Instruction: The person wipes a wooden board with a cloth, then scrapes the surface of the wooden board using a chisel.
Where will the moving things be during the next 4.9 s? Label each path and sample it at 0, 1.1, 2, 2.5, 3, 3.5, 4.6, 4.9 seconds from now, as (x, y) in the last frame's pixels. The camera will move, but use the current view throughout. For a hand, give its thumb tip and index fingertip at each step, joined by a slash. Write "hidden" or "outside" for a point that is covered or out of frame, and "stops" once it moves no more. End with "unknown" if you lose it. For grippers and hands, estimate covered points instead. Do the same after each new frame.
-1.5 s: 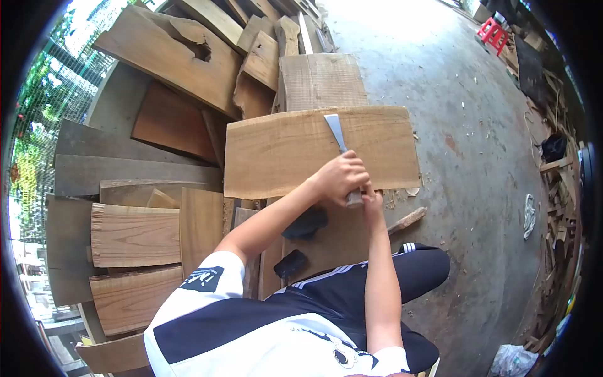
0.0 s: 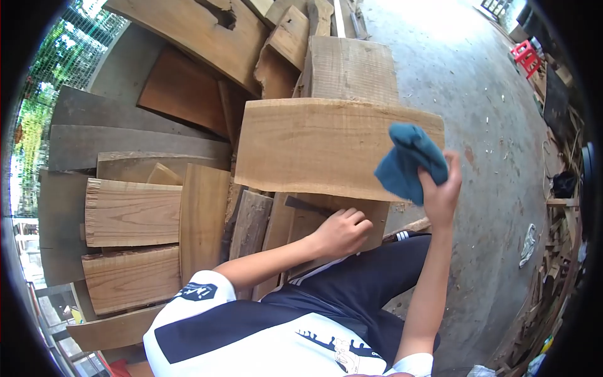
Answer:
metal chisel: (318, 210) (333, 216) stops
blue cloth: (410, 164) (454, 123) (377, 95) (430, 106) (463, 145) (463, 170) (373, 152) (373, 149)
left hand: (360, 239)/(364, 227) (335, 188)/(364, 154) (334, 192)/(365, 156) (339, 195)/(349, 142) (341, 141)/(334, 109) (337, 134)/(336, 108) (392, 140)/(389, 119) (384, 135)/(390, 118)
right hand: (425, 166)/(429, 150) (462, 120)/(459, 109) (369, 112)/(367, 92) (430, 107)/(442, 96) (467, 143)/(474, 135) (468, 172)/(478, 163) (409, 128)/(407, 114) (393, 126)/(396, 114)

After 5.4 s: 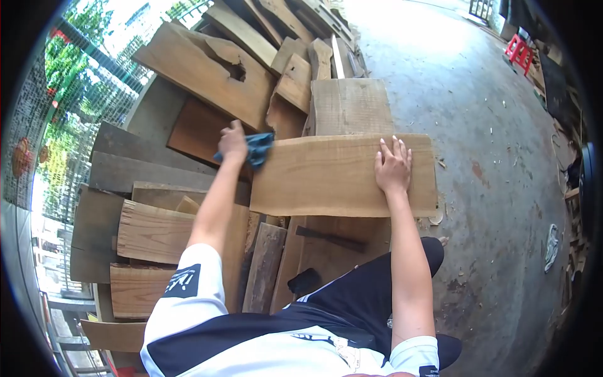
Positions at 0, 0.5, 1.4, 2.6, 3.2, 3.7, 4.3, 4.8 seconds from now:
blue cloth: (254, 149) (340, 153) (319, 159) (284, 180) (330, 161) (337, 170) (333, 189) (308, 171)
left hand: (238, 134)/(234, 126) (343, 159)/(332, 145) (331, 158)/(327, 149) (288, 165)/(280, 158) (347, 160)/(343, 148) (357, 173)/(354, 161) (342, 195)/(342, 181) (317, 157)/(309, 150)

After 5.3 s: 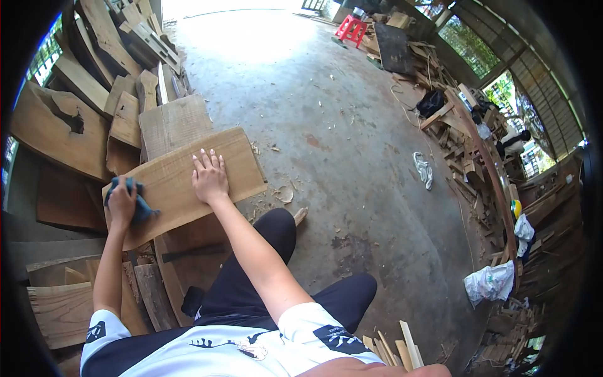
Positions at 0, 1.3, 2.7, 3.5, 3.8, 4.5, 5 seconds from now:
blue cloth: (133, 200) (165, 192) (143, 201) (105, 192) (156, 216) (106, 188) (125, 177)
left hand: (134, 183)/(127, 179) (170, 177)/(162, 169) (142, 186)/(133, 181) (106, 181)/(98, 181) (153, 205)/(144, 195) (106, 175)/(97, 174) (125, 165)/(116, 164)

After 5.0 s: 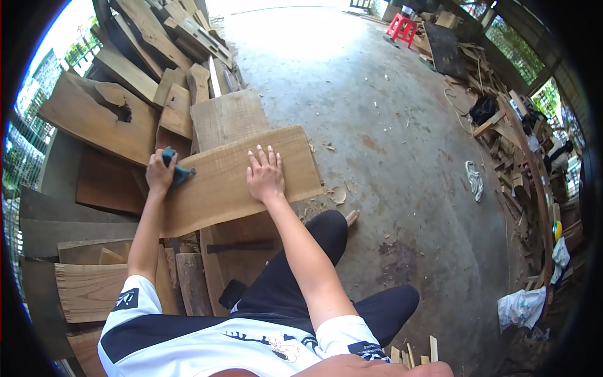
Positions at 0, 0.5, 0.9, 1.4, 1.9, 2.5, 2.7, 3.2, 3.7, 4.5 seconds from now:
blue cloth: (175, 167) (190, 175) (193, 182) (189, 173) (183, 169) (201, 174) (219, 196) (200, 168) (174, 187) (180, 190)
left hand: (176, 156)/(166, 154) (192, 164)/(181, 162) (201, 172)/(192, 163) (190, 162)/(178, 158) (184, 156)/(173, 153) (205, 163)/(193, 161) (224, 190)/(215, 178) (199, 163)/(191, 155) (177, 178)/(167, 171) (182, 180)/(171, 176)

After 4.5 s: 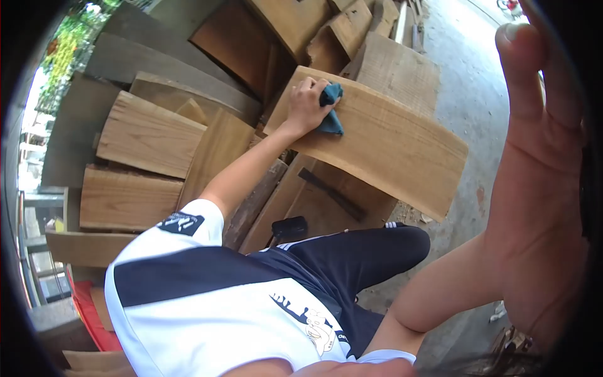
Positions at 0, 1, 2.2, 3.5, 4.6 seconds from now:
blue cloth: (330, 109) (332, 109) (344, 118) (344, 118) (374, 126)

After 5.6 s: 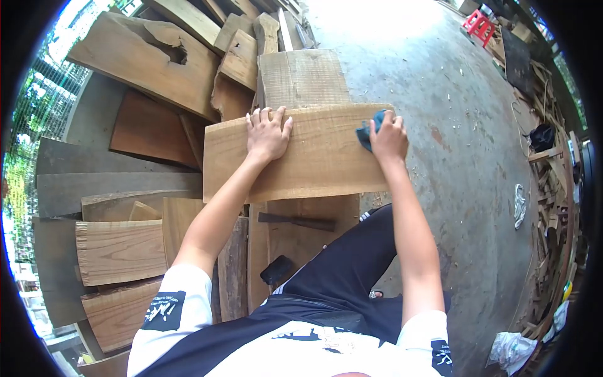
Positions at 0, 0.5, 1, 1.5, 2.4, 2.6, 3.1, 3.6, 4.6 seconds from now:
blue cloth: (370, 131) (343, 170) (428, 183) (414, 188) (447, 176) (474, 174) (446, 157) (430, 143) (346, 119)
smooth light-brown wooden board: (301, 153) (301, 153) (301, 153) (307, 151) (311, 152) (308, 153) (310, 136) (313, 137) (313, 153)
left hand: (290, 121)/(280, 106) (289, 121)/(280, 107) (247, 180)/(241, 157) (204, 185)/(209, 164) (189, 192)/(202, 168) (185, 190)/(189, 173) (189, 154)/(189, 148) (211, 116)/(202, 132) (280, 132)/(273, 111)
right hand: (372, 121)/(387, 117) (338, 163)/(353, 152) (436, 172)/(434, 165) (410, 159)/(403, 172) (443, 144)/(440, 150) (471, 139)/(467, 141) (471, 128)/(442, 125) (415, 105)/(422, 129) (335, 124)/(346, 120)

